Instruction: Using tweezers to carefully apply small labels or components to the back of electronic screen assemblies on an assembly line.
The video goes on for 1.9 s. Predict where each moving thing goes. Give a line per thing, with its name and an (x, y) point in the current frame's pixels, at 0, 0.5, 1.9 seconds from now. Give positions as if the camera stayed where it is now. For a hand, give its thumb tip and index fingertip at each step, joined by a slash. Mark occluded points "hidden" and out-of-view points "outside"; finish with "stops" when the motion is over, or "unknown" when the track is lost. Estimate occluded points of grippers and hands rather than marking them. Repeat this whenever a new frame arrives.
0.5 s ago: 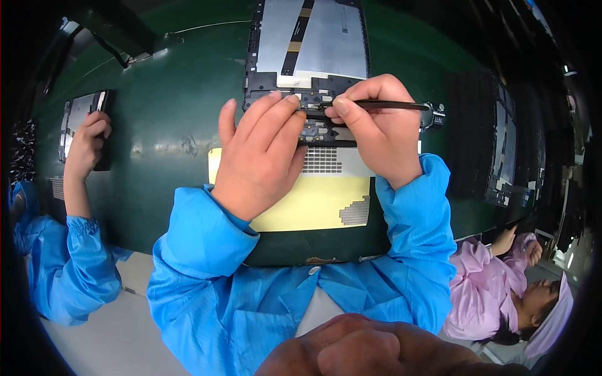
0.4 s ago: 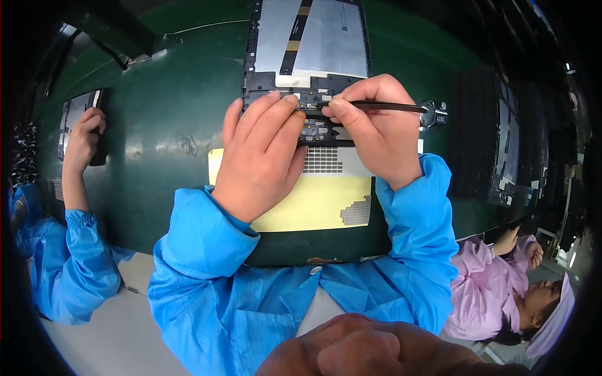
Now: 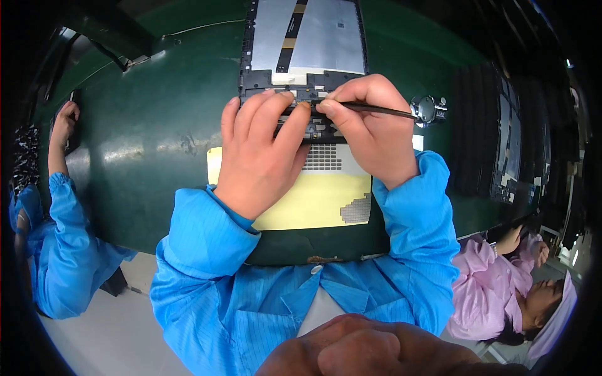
black tweezers: (364, 108) (393, 155) (365, 139)
left hand: (295, 148)/(306, 108) (292, 149)/(306, 105) (293, 161)/(297, 146)
right hand: (327, 108)/(336, 100) (368, 158)/(374, 151) (330, 142)/(337, 136)

